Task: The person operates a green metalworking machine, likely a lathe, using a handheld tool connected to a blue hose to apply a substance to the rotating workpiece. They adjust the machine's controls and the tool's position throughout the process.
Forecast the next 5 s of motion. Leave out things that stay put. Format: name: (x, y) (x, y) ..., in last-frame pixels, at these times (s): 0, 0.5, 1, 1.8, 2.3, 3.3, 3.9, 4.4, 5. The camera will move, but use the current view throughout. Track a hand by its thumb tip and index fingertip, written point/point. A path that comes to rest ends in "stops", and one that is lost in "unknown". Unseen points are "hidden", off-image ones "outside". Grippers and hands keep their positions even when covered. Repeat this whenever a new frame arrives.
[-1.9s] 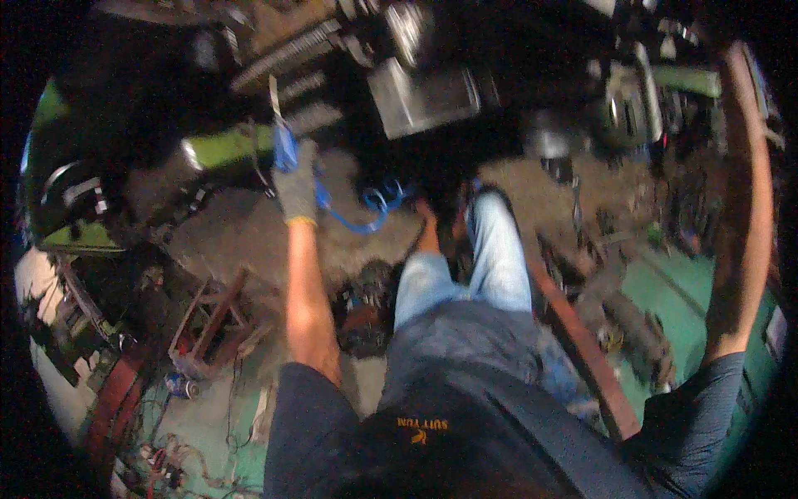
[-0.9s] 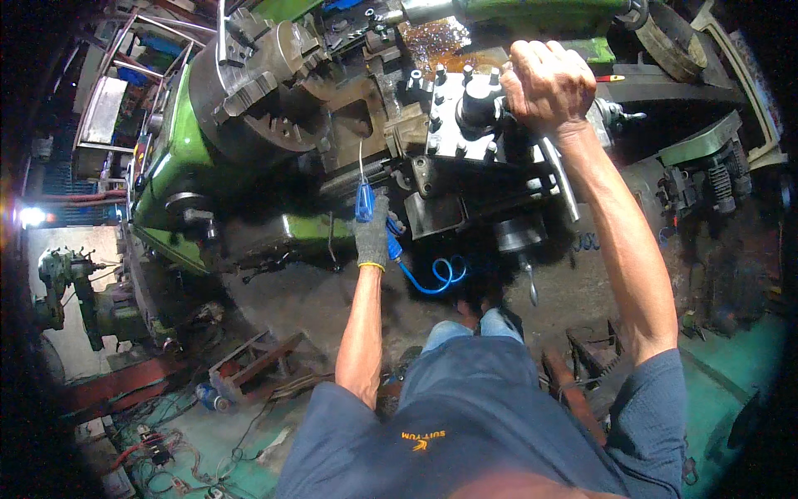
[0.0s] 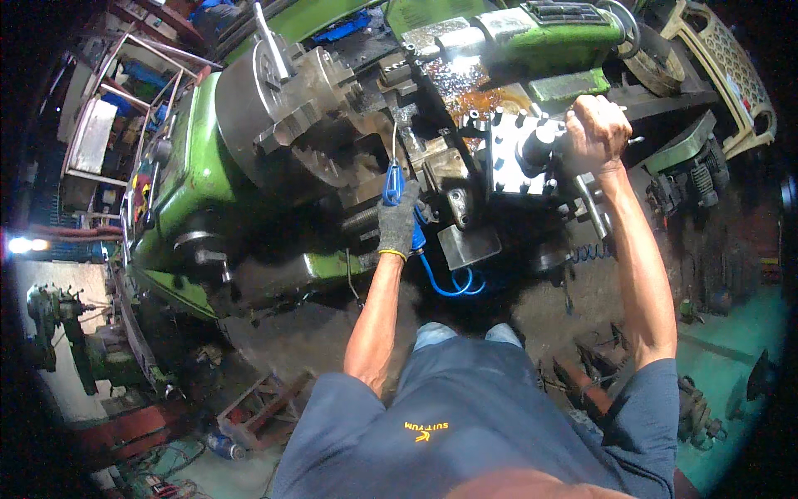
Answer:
blue air blow gun with coiled hose: (394, 182) (390, 188) (368, 170) (398, 201) (407, 103) (400, 87) (434, 85) (428, 84) (419, 84)
left hand: (415, 183)/(415, 192) (415, 187)/(405, 201) (396, 179)/(377, 197) (419, 205)/(408, 215) (423, 113)/(411, 123) (420, 88)/(414, 92) (448, 89)/(430, 97) (439, 84)/(432, 85) (429, 87)/(430, 92)
right hand: (569, 114)/(579, 113) (567, 117)/(576, 112) (543, 113)/(557, 106) (564, 115)/(571, 109) (583, 116)/(588, 114) (586, 121)/(593, 119) (580, 119)/(589, 120) stops

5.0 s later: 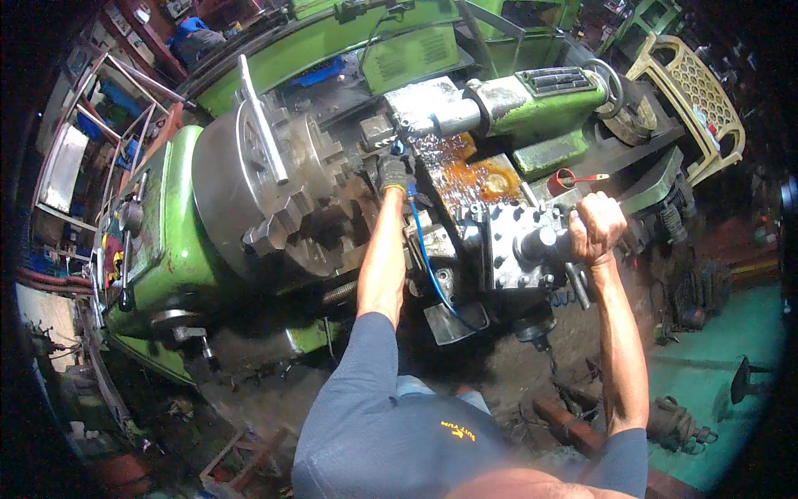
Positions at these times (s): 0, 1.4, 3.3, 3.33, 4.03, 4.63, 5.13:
blue air blow gun with coiled hose: (398, 147) (406, 139) (446, 257) (445, 255) (424, 212) (414, 173) (432, 215)
left hand: (408, 151)/(408, 156) (411, 146)/(407, 150) (451, 272)/(435, 267) (450, 271)/(435, 266) (432, 225)/(417, 220) (423, 187)/(407, 184) (438, 224)/(425, 217)
right hand: (573, 215)/(582, 213) (575, 217)/(584, 215) (564, 200)/(573, 200) (563, 200)/(572, 199) (550, 200)/(561, 194) (558, 201)/(566, 199) (559, 202)/(567, 199)

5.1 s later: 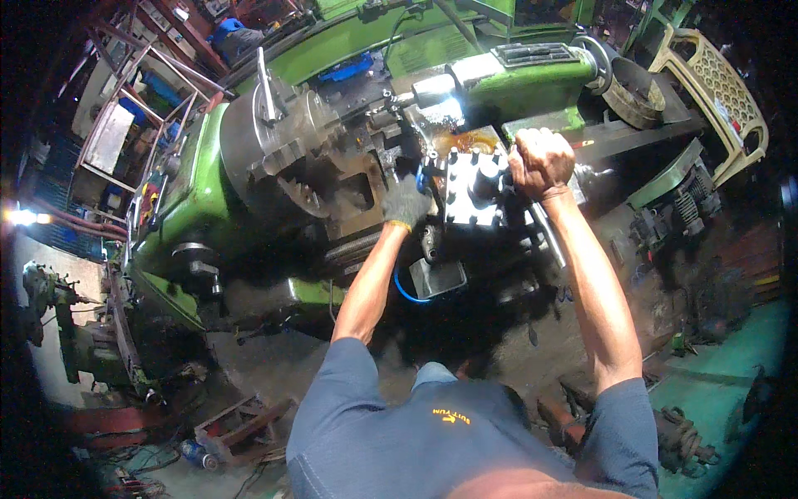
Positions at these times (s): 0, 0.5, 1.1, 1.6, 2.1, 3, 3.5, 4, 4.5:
blue air blow gun with coiled hose: (420, 180) (416, 198) (419, 218) (409, 179) (418, 193) (418, 168) (403, 136) (420, 136) (408, 125)
left hand: (425, 187)/(415, 183) (420, 209)/(409, 203) (426, 231)/(412, 216) (414, 191)/(401, 191) (418, 208)/(409, 203) (418, 182)/(412, 175) (405, 153)/(399, 148) (423, 147)/(416, 146) (408, 155)/(402, 155)
right hand: (513, 148)/(522, 146) (511, 148)/(521, 144) (511, 146)/(521, 143) (512, 142)/(521, 139) (512, 142)/(522, 139) (516, 146)/(526, 144) (524, 152)/(530, 148) (525, 152)/(530, 147) (526, 158)/(537, 156)

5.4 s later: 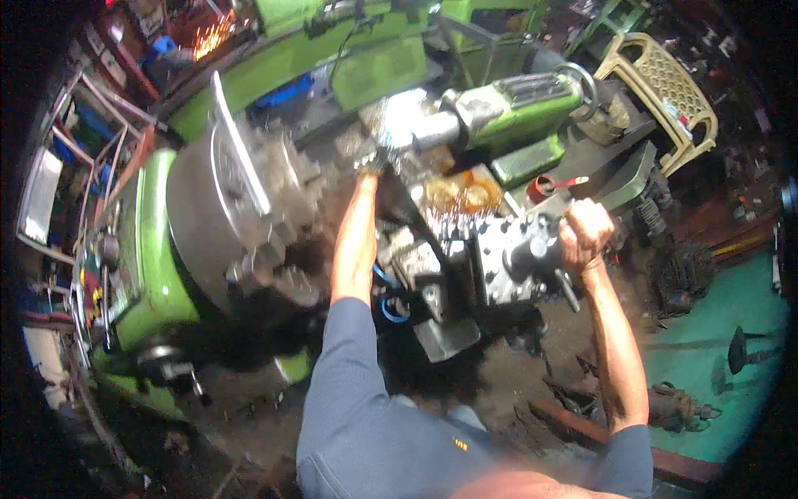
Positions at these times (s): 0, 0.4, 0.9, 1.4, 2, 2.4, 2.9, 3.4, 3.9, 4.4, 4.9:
blue air blow gun with coiled hose: (380, 155) (374, 155) (420, 185) (393, 173) (414, 211) (403, 219) (397, 224) (430, 251) (387, 180) (413, 260) (436, 308)
left hand: (382, 223)/(371, 221) (389, 168)/(378, 165) (423, 196)/(412, 197) (403, 180)/(394, 181) (410, 226)/(399, 219) (404, 238)/(391, 233) (395, 240)/(384, 233) (432, 265)/(422, 247) (395, 200)/(386, 195) (416, 280)/(407, 270) (440, 328)/(428, 324)
right hand: (561, 223)/(570, 221) (564, 217)/(570, 213) (567, 213)/(571, 210) (566, 217)/(571, 212) (560, 218)/(561, 206) (558, 215)/(564, 211) (558, 214)/(566, 211) (557, 214)/(562, 210) (555, 214)/(561, 209) (557, 209)/(564, 207) (544, 200)/(552, 196)

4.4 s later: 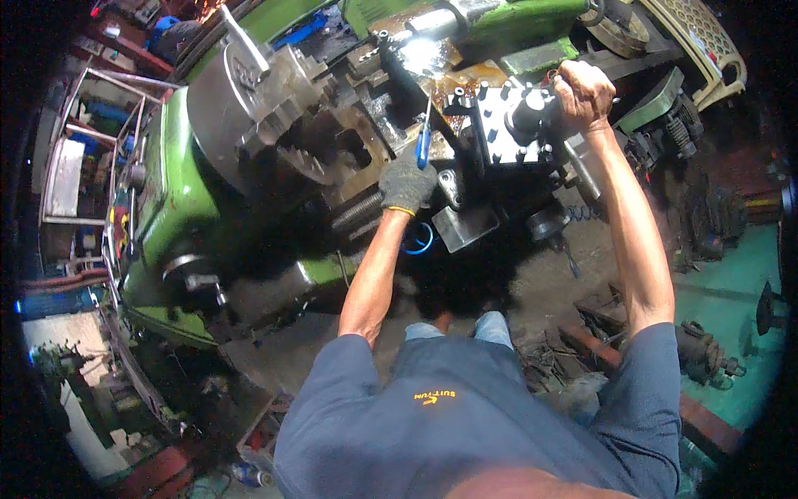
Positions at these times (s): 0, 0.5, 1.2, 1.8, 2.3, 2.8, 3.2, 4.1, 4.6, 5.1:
blue air blow gun with coiled hose: (423, 146) (450, 194) (403, 237) (391, 125) (386, 80) (392, 78) (378, 85) (380, 96) (396, 88) (381, 93)
loose dark gray work glove: hidden hidden (603, 151) (602, 268) (581, 324) (585, 333) (591, 337) (584, 332) (599, 314) (628, 265)
left hand: (427, 165)/(418, 157) (455, 215)/(444, 212) (429, 249)/(413, 249) (401, 143)/(387, 147) (395, 95)/(383, 94) (397, 93)/(385, 92) (387, 99)/(375, 98) (395, 95)/(373, 103) (404, 99)/(384, 102) (390, 102)/(364, 103)
right hand: (555, 78)/(563, 77) (542, 70)/(549, 68) (619, 148)/(617, 139) (621, 263)/(621, 263) (601, 323)/(602, 326) (602, 329)/(604, 332) (607, 336)/(608, 338) (595, 330)/(595, 333) (608, 312)/(609, 315) (627, 267)/(628, 269)

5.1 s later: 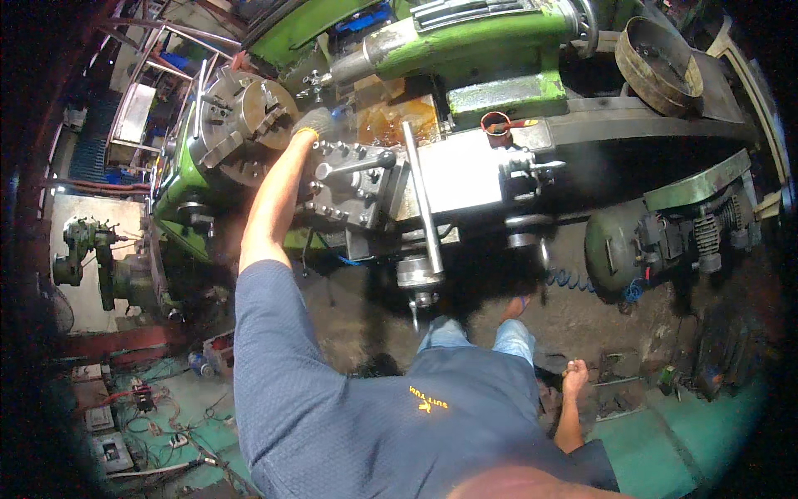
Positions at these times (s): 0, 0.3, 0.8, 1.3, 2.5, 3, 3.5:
loose dark gray work glove: (571, 358) (597, 340) (581, 336) (586, 332) (580, 333) (571, 343) (576, 340)
right hand: (569, 359)/(569, 363) (598, 342)/(597, 347) (582, 340)/(583, 343) (595, 334)/(596, 339) (592, 337)/(593, 341) (584, 344)/(586, 347) (590, 340)/(590, 345)

